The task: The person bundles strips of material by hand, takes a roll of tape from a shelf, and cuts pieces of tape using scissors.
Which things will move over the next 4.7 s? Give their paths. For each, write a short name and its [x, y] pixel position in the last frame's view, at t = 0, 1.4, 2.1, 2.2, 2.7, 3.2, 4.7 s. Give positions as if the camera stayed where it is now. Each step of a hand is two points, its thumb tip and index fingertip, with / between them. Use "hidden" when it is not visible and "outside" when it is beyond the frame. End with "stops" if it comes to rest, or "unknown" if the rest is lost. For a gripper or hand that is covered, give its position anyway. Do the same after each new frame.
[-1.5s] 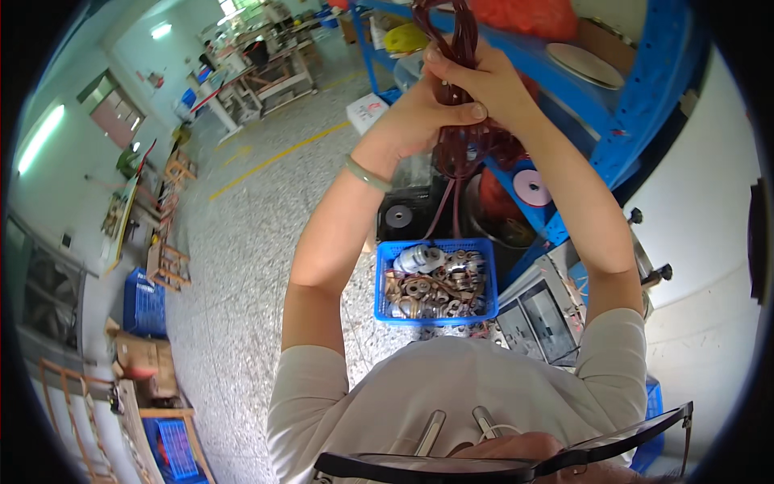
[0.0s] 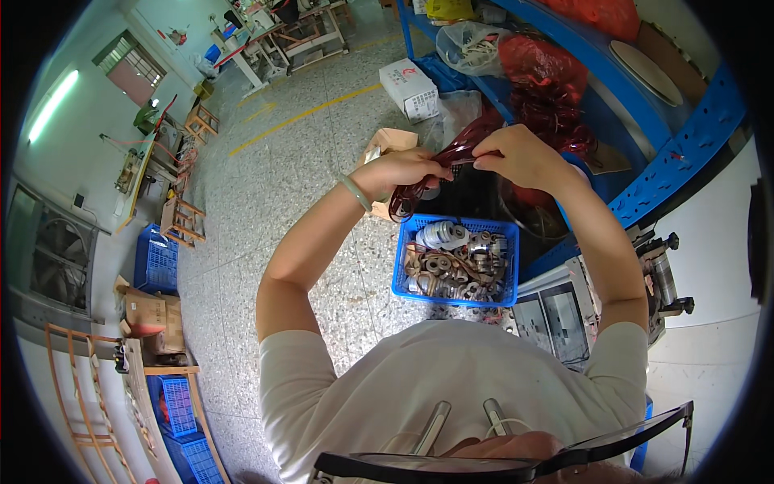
bundle of dark red strips: [450, 157] [442, 204] [460, 223] [458, 207] [446, 197] [449, 198] [440, 193]
left hand: [445, 173]/[448, 176] [444, 211]/[440, 198] [456, 234]/[456, 241] [451, 212]/[460, 223] [435, 199]/[445, 189] [439, 211]/[446, 192] [432, 199]/[434, 183]
right hand: [481, 164]/[481, 156] [460, 218]/[458, 212] [474, 197]/[464, 206] [482, 199]/[469, 201] [459, 223]/[460, 208] [460, 227]/[459, 216] [457, 233]/[452, 218]

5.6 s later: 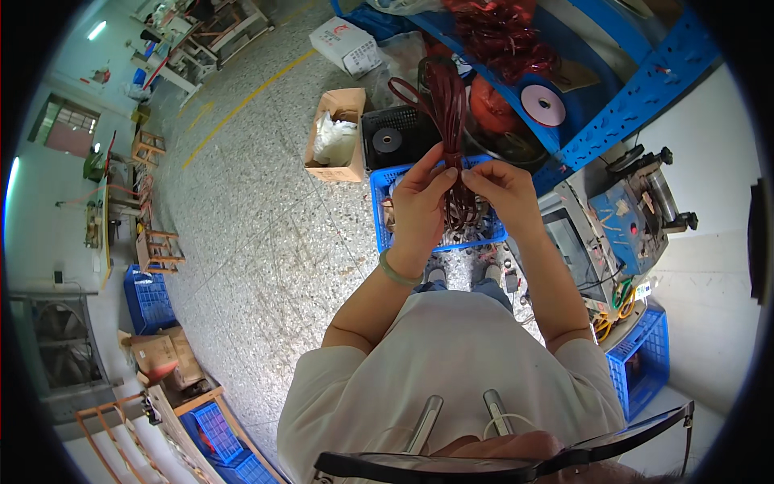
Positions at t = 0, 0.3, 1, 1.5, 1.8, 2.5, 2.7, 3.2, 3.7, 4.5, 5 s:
bundle of dark red strips: [452, 148] [468, 151] [473, 152] [474, 153] [480, 152] [517, 98] [522, 33] [514, 46] stops
pink-sided roll of dark red tape: [542, 104] [542, 104] [542, 104] [542, 104] [542, 104] [542, 104] [542, 104] [542, 104] [538, 109] [513, 190] [470, 228]
left hand: [450, 175]/[444, 147] [465, 177]/[458, 148] [472, 186]/[464, 159] [470, 186]/[467, 161] [475, 186]/[475, 163] [504, 110]/[508, 97] [522, 50]/[526, 43] [539, 102]/[533, 88] [531, 110]/[520, 91] [485, 188]/[501, 161] [452, 223]/[487, 209]
right hand: [470, 175]/[469, 178] [482, 178]/[477, 183] [483, 177]/[483, 179] [480, 177]/[489, 153] [481, 172]/[489, 148] [540, 195]/[542, 188] [536, 246]/[535, 246] [547, 255]/[546, 254] [547, 246]/[545, 244] [540, 197]/[538, 185] [510, 221]/[506, 212]

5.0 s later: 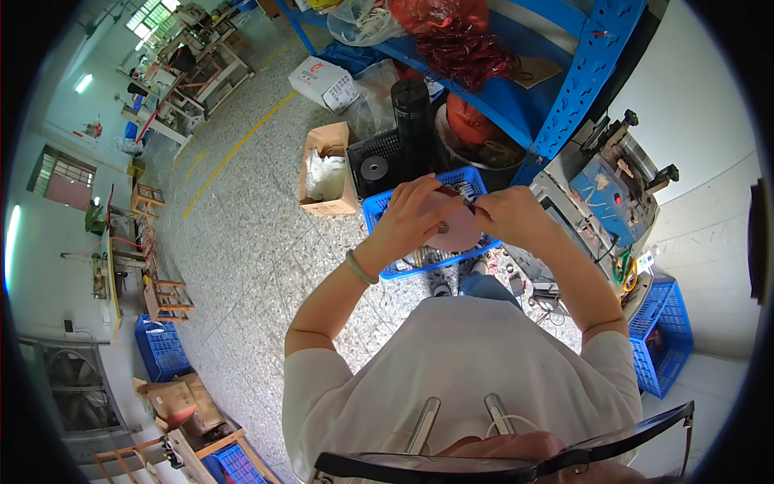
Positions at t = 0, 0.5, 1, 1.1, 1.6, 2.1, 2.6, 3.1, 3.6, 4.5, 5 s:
pink-sided roll of dark red tape: [447, 224] [450, 237] [405, 164] [388, 163] [418, 230] [386, 245] [401, 271] [404, 265] [416, 261] [378, 252] [400, 235]
left hand: [432, 224]/[460, 203] [453, 234]/[440, 188] [398, 177]/[377, 162] [387, 176]/[367, 165] [410, 237]/[395, 228] [379, 252]/[364, 246] [403, 213]/[425, 219] [413, 212]/[425, 222] [422, 203]/[432, 215] [389, 212]/[410, 205] [356, 219]/[376, 219]
right hand: [486, 213]/[481, 205] [472, 208]/[465, 215] [563, 262]/[562, 269] [549, 260]/[549, 267] [480, 214]/[474, 203] [443, 186]/[444, 188] [426, 205]/[415, 202] [434, 181]/[432, 180] [432, 213]/[425, 195] [444, 169]/[453, 174] [439, 159]/[434, 152]

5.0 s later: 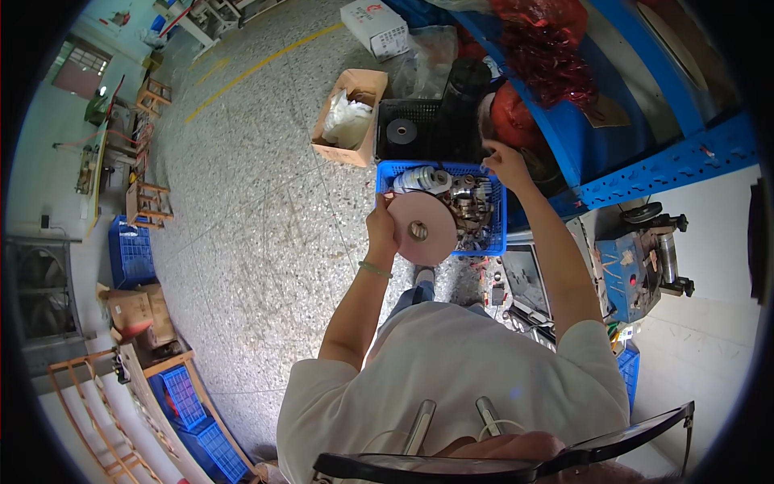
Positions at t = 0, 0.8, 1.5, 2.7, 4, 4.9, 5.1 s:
pink-sided roll of dark red tape: [420, 229] [431, 215] [509, 289] [577, 367] [535, 284] [533, 303] [533, 306]
green-handled scissors: [608, 337] [608, 337] [608, 337] [597, 356] [604, 330] stops
clear plastic bottle with white label: [628, 337] [628, 337] [628, 337] [628, 337] [628, 337] [612, 328] [625, 335]
left hand: [377, 194]/[398, 199] [387, 176]/[401, 181] [537, 271]/[551, 273] [615, 323]/[608, 322] [558, 263]/[569, 273] [559, 279]/[571, 285] [559, 281]/[572, 288]
right hand: [485, 162]/[483, 152] [453, 208]/[452, 188] [529, 295]/[521, 289] [596, 358]/[596, 339] [610, 329]/[612, 329] [599, 323]/[607, 331] [618, 330]/[624, 333]

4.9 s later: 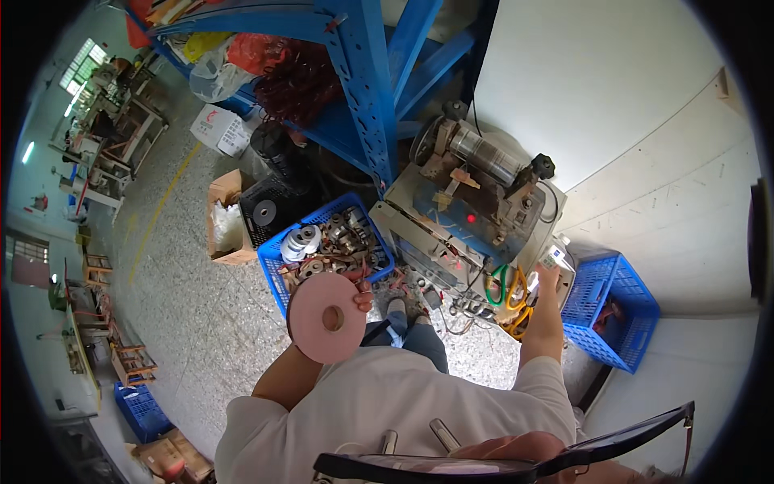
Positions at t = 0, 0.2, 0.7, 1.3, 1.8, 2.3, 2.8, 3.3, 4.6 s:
pink-sided roll of dark red tape: [328, 317] [325, 320] [341, 307] [336, 308] [337, 301] [327, 306] [342, 305] [335, 315] [299, 338]
clear plastic bottle with white label: [553, 258] [561, 258] [530, 214] [514, 184] [539, 225] [551, 261] stops
small tan guide block: [464, 179] [464, 179] [464, 179] [464, 179] [464, 179] [464, 179] [464, 175] [488, 200] [488, 200]
left hand: [351, 278]/[368, 276] [350, 281]/[366, 279] [364, 270]/[378, 268] [355, 269]/[368, 266] [366, 261]/[378, 258] [363, 260]/[371, 260] [370, 258]/[382, 257] [369, 249]/[381, 245] [313, 256]/[319, 256]
right hand: [534, 262]/[553, 262] [549, 259]/[562, 255] [536, 241]/[550, 199] [525, 210]/[533, 179] [541, 256]/[560, 218] [545, 261]/[556, 263] [473, 191]/[480, 187] [455, 226]/[456, 232] [334, 258]/[324, 248]

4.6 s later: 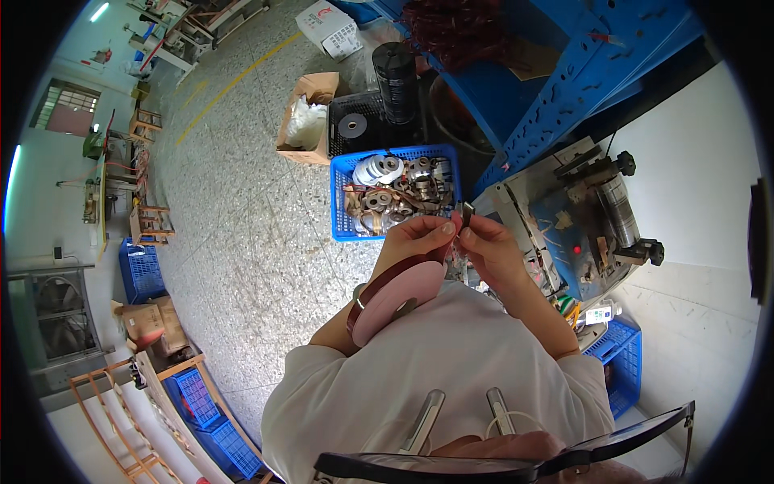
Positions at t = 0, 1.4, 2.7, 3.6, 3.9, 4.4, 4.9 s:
pink-sided roll of dark red tape: [398, 298] [398, 305] [535, 243] [554, 240] [557, 238] [565, 222] [570, 245]
small tan guide block: [603, 249] [603, 249] [603, 249] [603, 249] [603, 249] [595, 242] [600, 232]
left hand: [451, 224]/[453, 225] [463, 246]/[467, 266] [593, 223]/[580, 216] [592, 210]/[580, 220] [560, 279]/[569, 245] [556, 245]/[557, 222] [558, 268]/[563, 249]
right hand: [465, 233]/[455, 215] [483, 210]/[481, 213] [540, 252]/[529, 236] [556, 238]/[538, 227] [555, 238]/[542, 227] [592, 252]/[596, 243] [595, 236]/[603, 232]

